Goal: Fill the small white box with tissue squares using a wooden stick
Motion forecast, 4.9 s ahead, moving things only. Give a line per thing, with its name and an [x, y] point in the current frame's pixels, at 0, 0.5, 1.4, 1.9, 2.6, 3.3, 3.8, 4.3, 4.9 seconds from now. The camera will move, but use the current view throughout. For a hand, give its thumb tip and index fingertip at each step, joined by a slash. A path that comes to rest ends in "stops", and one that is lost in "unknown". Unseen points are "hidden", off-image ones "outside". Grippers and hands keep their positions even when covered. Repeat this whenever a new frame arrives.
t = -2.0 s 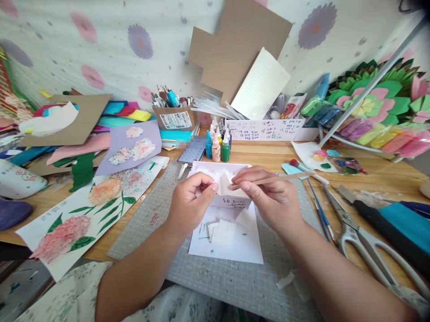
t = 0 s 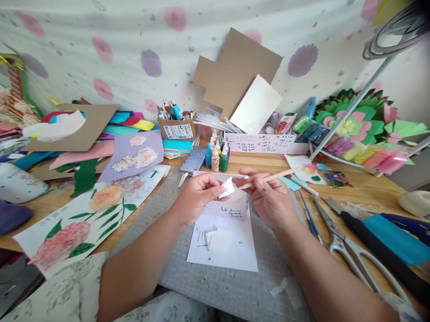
thin wooden stick: [269, 178] [269, 180] [276, 189] [276, 189] [276, 190] [274, 182] [258, 181] [269, 187] [275, 190]
white tissue square: [227, 187] [231, 193] [221, 189] [222, 190] [224, 191] [234, 186] [237, 186] [229, 194] [226, 200]
left hand: [229, 188]/[219, 193] [235, 203]/[228, 184] [230, 192]/[226, 200] [230, 193]/[226, 200] [232, 193]/[226, 196] [220, 183]/[217, 188] [215, 180]/[209, 183] [227, 190]/[226, 192] [229, 197]/[228, 201]
right hand: [255, 179]/[250, 183] [248, 184]/[245, 186] [251, 192]/[249, 192] [251, 194]/[249, 192] [245, 193]/[242, 194] [249, 184]/[247, 187] [237, 184]/[237, 191] [244, 190]/[240, 192] [254, 194]/[250, 192]

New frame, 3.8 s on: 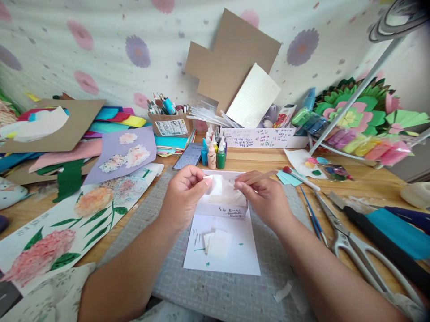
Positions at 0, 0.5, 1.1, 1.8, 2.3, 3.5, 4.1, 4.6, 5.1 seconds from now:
thin wooden stick: [259, 178] [272, 185] [281, 189] [282, 191] [281, 193] [270, 198] [265, 195] [286, 174] [273, 183]
white tissue square: [235, 184] [228, 194] [224, 202] [225, 206] [225, 204] [226, 188] [226, 188] [236, 174] [221, 188]
left hand: [211, 179]/[204, 182] [224, 190]/[223, 192] [228, 198]/[226, 202] [230, 203]/[227, 206] [230, 202]/[222, 197] [229, 191]/[227, 200] [221, 192]/[220, 200] [206, 189]/[207, 195] [227, 191]/[224, 190]
right hand: [236, 182]/[236, 190] [244, 189]/[239, 192] [256, 194]/[251, 192] [250, 198]/[245, 195] [245, 198]/[239, 200] [235, 197]/[229, 198] [236, 194]/[230, 195] [259, 171]/[256, 173] [245, 188]/[242, 190]

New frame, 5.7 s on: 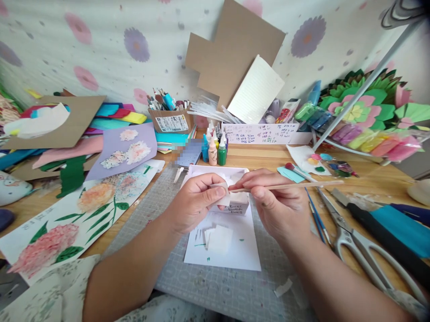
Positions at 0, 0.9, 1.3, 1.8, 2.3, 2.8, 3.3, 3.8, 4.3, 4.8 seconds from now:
thin wooden stick: [285, 186] [285, 186] [285, 188] [284, 189] [286, 189] [286, 189] [285, 189] [282, 190] [286, 188] [274, 192]
white tissue square: [224, 196] [222, 195] [221, 195] [221, 195] [221, 195] [221, 195] [221, 195] [222, 194] [223, 193] [225, 184]
left hand: [228, 188]/[224, 198] [228, 189]/[224, 198] [228, 190]/[224, 198] [228, 190]/[224, 198] [228, 191]/[224, 197] [227, 190]/[223, 199] [228, 191]/[223, 199] [231, 190]/[222, 192] [226, 184]/[220, 184] [225, 189]/[223, 197]
right hand: [250, 190]/[248, 188] [248, 191]/[246, 189] [247, 193]/[245, 190] [248, 192]/[244, 190] [247, 192]/[244, 190] [247, 193]/[244, 191] [245, 193]/[242, 191] [243, 193]/[240, 194] [244, 191]/[240, 195] [237, 192]/[233, 194]

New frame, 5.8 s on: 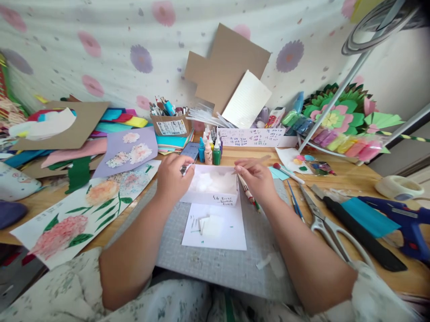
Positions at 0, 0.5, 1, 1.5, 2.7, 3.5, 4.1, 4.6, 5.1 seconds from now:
thin wooden stick: [253, 165] [249, 164] [250, 166] [264, 167] [256, 178] stops
white tissue square: hidden hidden [208, 228] [217, 185] [212, 191] stops
left hand: [191, 166]/[193, 164] [215, 231]/[219, 215] [212, 232]/[209, 230] [220, 184]/[219, 186] [216, 185]/[213, 193] [217, 186]/[213, 194] [216, 186]/[213, 193] [216, 187]/[213, 192] [217, 191]/[214, 192]
right hand: [235, 167]/[234, 171] [233, 168]/[231, 173] [235, 167]/[233, 172] [244, 172]/[239, 171] [230, 186]/[222, 183] [231, 187]/[224, 184] [230, 188]/[222, 183] stops

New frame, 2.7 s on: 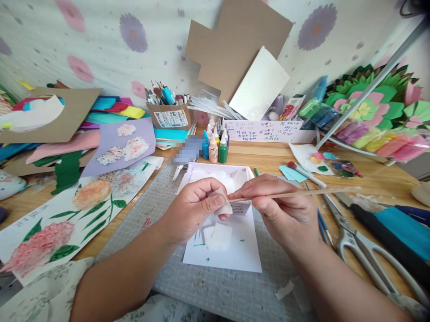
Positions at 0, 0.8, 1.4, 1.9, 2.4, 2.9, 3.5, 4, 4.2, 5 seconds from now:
left hand: [229, 197]/[224, 205] [230, 198]/[223, 207] [229, 198]/[224, 205] [229, 198]/[224, 204] [229, 203]/[224, 203] [229, 204]/[224, 205] [230, 203]/[225, 203] [229, 202]/[224, 202] [230, 202]/[224, 202] [227, 198]/[223, 192]

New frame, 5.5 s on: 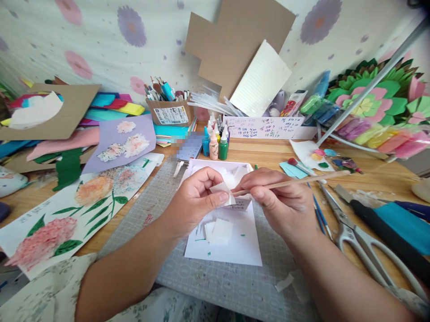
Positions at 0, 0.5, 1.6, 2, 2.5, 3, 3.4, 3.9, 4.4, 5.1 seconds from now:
thin wooden stick: [290, 182] [288, 182] [285, 181] [284, 180] [288, 169] [299, 190] [296, 184] [289, 184] [288, 184] [291, 165]
white tissue square: [224, 193] [223, 193] [220, 190] [227, 189] [229, 188] [223, 193] [222, 193] [223, 193] [224, 187] [206, 180]
left hand: [231, 194]/[222, 189] [231, 193]/[221, 189] [227, 193]/[218, 188] [228, 197]/[224, 194] [199, 169]/[199, 173] [228, 191]/[225, 176] [228, 194]/[221, 179] [228, 195]/[220, 181] [222, 191]/[221, 198] [212, 177]/[212, 173]
right hand: [249, 191]/[241, 195] [247, 190]/[238, 193] [246, 191]/[238, 195] [247, 188]/[239, 194] [255, 175]/[252, 178] [252, 197]/[244, 197] [258, 192]/[252, 192] [252, 192]/[245, 193] [246, 190]/[239, 192] [259, 170]/[256, 173]

